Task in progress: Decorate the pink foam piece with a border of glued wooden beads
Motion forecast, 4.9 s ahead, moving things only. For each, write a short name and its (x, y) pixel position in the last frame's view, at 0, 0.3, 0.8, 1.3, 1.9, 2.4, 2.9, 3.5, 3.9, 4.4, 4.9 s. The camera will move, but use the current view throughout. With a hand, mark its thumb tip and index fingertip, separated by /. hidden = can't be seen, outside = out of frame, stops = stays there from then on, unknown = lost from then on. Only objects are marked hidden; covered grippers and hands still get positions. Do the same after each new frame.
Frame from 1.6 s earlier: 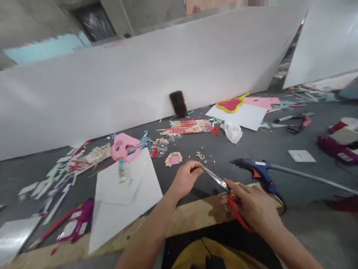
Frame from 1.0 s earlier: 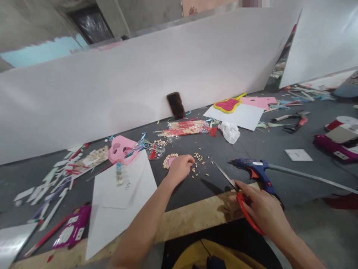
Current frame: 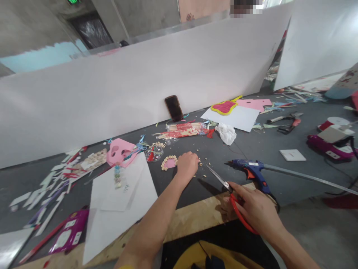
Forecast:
scissors with red and yellow handles: (231, 190) (231, 190) (222, 189) (222, 194) (221, 195) (223, 197) (236, 188) (234, 189) (225, 190) (225, 193) (226, 194)
left hand: (197, 159)/(197, 161) (197, 162)/(198, 164) (194, 169)/(195, 171) (192, 174)/(194, 178) (191, 175)/(193, 178) (192, 177)/(193, 180) (188, 172)/(192, 174) (193, 164)/(195, 167) (198, 170)/(200, 170) (201, 175)/(200, 176) (201, 180)/(200, 180)
right hand: (231, 194)/(229, 183) (230, 195)/(229, 184) (217, 200)/(218, 182) (221, 198)/(217, 185) (223, 199)/(217, 186) (221, 200)/(218, 188) (237, 191)/(232, 181) (231, 195)/(230, 182) (220, 199)/(221, 181) (223, 198)/(221, 183) (225, 199)/(222, 186)

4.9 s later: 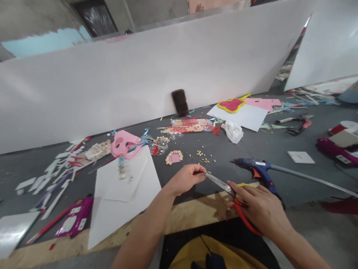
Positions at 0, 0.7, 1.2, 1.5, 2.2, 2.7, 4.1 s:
scissors with red and yellow handles: (233, 192) (232, 192) (234, 194) (243, 185) (234, 187) (230, 185) (243, 187)
left hand: (208, 176)/(207, 176) (213, 180)/(212, 179) (212, 180)/(213, 182) (198, 169)/(199, 172) (198, 154)/(199, 157) (211, 165)/(208, 167) (193, 161)/(199, 164)
right hand: (232, 196)/(229, 183) (230, 201)/(227, 184) (236, 194)/(233, 186) (243, 188)/(239, 177) (234, 191)/(233, 181) (226, 194)/(226, 177) (242, 189)/(238, 177)

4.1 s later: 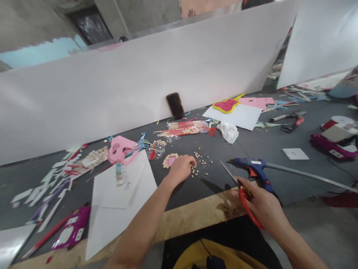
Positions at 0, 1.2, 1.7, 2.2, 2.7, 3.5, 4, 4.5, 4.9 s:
scissors with red and yellow handles: (240, 186) (238, 186) (234, 185) (237, 184) (224, 189) (237, 181) (269, 142) (263, 144) (264, 147)
left hand: (190, 163)/(196, 165) (198, 148)/(203, 148) (199, 157)/(200, 158) (199, 160)/(200, 163) (199, 173)/(199, 177) (199, 176)/(198, 180) (186, 182)/(188, 185) stops
right hand: (239, 189)/(235, 177) (237, 189)/(233, 179) (233, 190)/(231, 180) (233, 190)/(232, 178) (227, 193)/(221, 179) (235, 186)/(232, 172) (270, 147)/(268, 140) (268, 141)/(270, 141) (258, 175)/(262, 173)

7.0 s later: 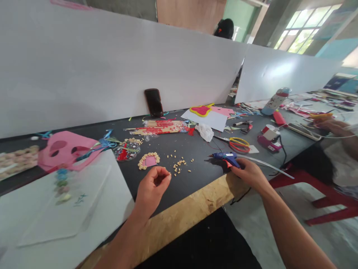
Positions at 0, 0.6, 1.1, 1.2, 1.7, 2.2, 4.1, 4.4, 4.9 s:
blue hot glue gun: (227, 159) (216, 174) (212, 174) (212, 173) (214, 171) (216, 170) (226, 154) (221, 151) (221, 151)
left hand: (171, 174)/(168, 175) (168, 173)/(170, 172) (194, 198)/(196, 201) (192, 198)/(193, 200) (189, 200)/(191, 201) (189, 201)/(192, 202) (176, 178)/(182, 175) (141, 166)/(142, 158) (149, 164)/(145, 154)
right hand: (232, 168)/(233, 164) (220, 180)/(212, 175) (215, 178)/(210, 174) (214, 182)/(210, 172) (221, 188)/(211, 171) (224, 191)/(213, 168) (228, 152)/(236, 154) (205, 154)/(202, 152) (155, 147)/(147, 148)

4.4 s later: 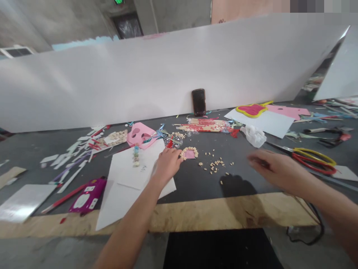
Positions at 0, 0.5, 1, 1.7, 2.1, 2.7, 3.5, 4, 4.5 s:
left hand: (182, 158)/(183, 152) (188, 159)/(186, 149) (188, 158)/(186, 150) (185, 158)/(184, 150) (183, 159)/(182, 152) (182, 158)/(182, 155) (183, 155)/(180, 148) (188, 168)/(190, 157) (192, 186)/(196, 177)
right hand: (250, 162)/(246, 159) (195, 144)/(188, 144) (190, 146)/(185, 147) (196, 143)/(191, 142) (199, 150)/(194, 147) (198, 156)/(195, 147) (218, 143)/(215, 147) (253, 175)/(245, 180) (251, 174)/(245, 169)

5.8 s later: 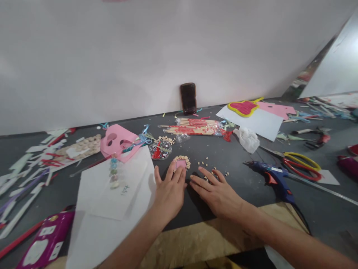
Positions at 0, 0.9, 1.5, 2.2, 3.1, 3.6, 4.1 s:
small pink foam square: (180, 165) (181, 165) (183, 171) (189, 189) stops
left hand: (185, 180)/(188, 169) (188, 182)/(188, 169) (194, 191)/(190, 175) (203, 220)/(196, 196) (177, 191)/(177, 194) (174, 189)/(175, 190) (175, 184)/(176, 184)
right hand: (204, 195)/(189, 186) (207, 195)/(201, 174) (209, 175)/(205, 161) (203, 179)/(195, 168) (191, 195)/(189, 194) (193, 190)/(189, 188) (191, 195)/(186, 194)

